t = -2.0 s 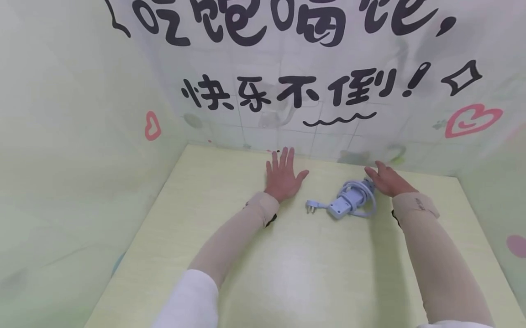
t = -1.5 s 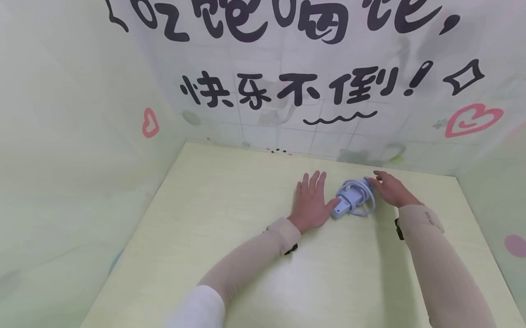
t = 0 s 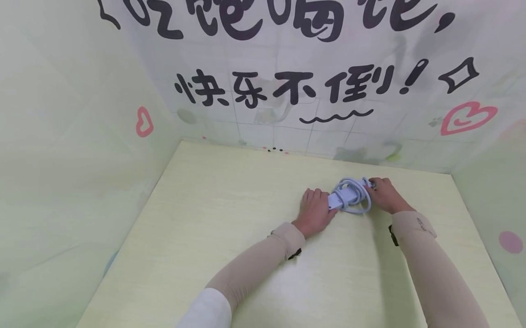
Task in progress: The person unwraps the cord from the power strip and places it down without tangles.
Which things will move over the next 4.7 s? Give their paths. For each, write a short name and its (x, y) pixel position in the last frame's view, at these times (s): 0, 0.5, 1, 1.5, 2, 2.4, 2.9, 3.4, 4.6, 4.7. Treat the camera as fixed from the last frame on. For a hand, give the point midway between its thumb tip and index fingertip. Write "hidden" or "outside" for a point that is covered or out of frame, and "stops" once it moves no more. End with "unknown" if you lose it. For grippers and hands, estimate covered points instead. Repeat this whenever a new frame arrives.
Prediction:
white power strip with cord: (348, 195) (338, 192) (329, 185) (325, 171) (321, 165) (313, 172) (314, 178) (307, 170) (311, 173) (311, 174)
left hand: (324, 203) (313, 194) (308, 186) (301, 175) (295, 168) (290, 171) (288, 176) (280, 170) (281, 173) (281, 174)
right hand: (359, 182) (351, 184) (346, 179) (324, 178) (313, 175) (312, 174) (325, 154) (347, 168) (343, 125) (349, 117)

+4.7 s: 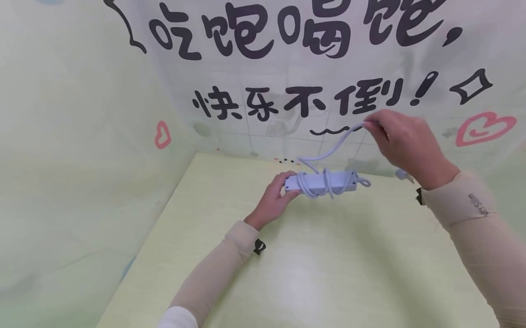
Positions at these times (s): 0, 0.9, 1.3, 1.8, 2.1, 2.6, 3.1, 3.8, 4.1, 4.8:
white power strip with cord: (321, 183) (313, 167) (312, 171) (312, 174) (313, 174) (314, 175) (313, 173) (310, 170) (312, 172) (320, 177)
left hand: (291, 183) (283, 170) (283, 171) (284, 175) (285, 175) (286, 175) (285, 174) (282, 172) (284, 173) (288, 176)
right hand: (357, 128) (378, 178) (366, 194) (359, 202) (357, 194) (336, 176) (323, 185) (329, 194) (351, 164) (381, 133)

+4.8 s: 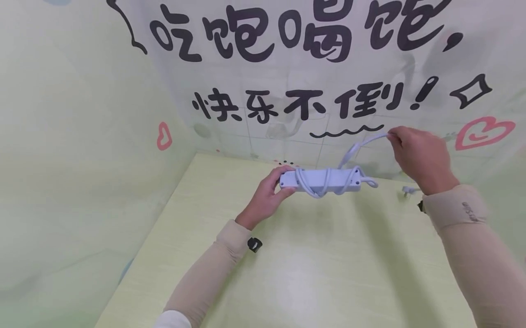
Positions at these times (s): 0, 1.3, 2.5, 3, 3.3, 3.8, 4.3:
white power strip with cord: (320, 180) (309, 171) (314, 177) (312, 178) (317, 183) (316, 183) (308, 173)
left hand: (288, 179) (279, 173) (284, 177) (282, 177) (287, 182) (284, 181) (276, 174)
right hand: (381, 137) (348, 218) (301, 204) (313, 197) (331, 166) (354, 158) (330, 212)

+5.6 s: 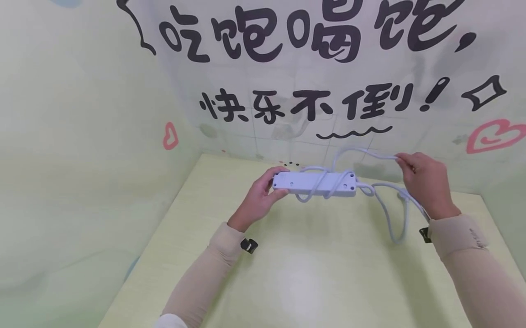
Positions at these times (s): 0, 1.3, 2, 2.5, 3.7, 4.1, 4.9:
white power strip with cord: (315, 183) (313, 174) (324, 180) (324, 180) (315, 182) (313, 180) (306, 170)
left hand: (281, 180) (282, 174) (293, 178) (293, 177) (283, 179) (280, 177) (276, 171)
right hand: (388, 159) (357, 213) (311, 196) (308, 207) (363, 155) (354, 181) (329, 221)

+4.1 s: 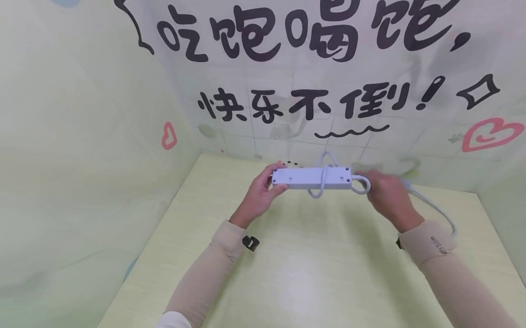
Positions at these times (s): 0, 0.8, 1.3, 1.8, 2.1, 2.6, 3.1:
white power strip with cord: (311, 179) (305, 169) (300, 175) (271, 174) (265, 178) (265, 186) (272, 192)
left hand: (279, 176) (274, 170) (269, 175) (244, 175) (240, 179) (242, 188) (248, 194)
right hand: (353, 179) (328, 219) (386, 132) (394, 170) (381, 193) (369, 205) (372, 203)

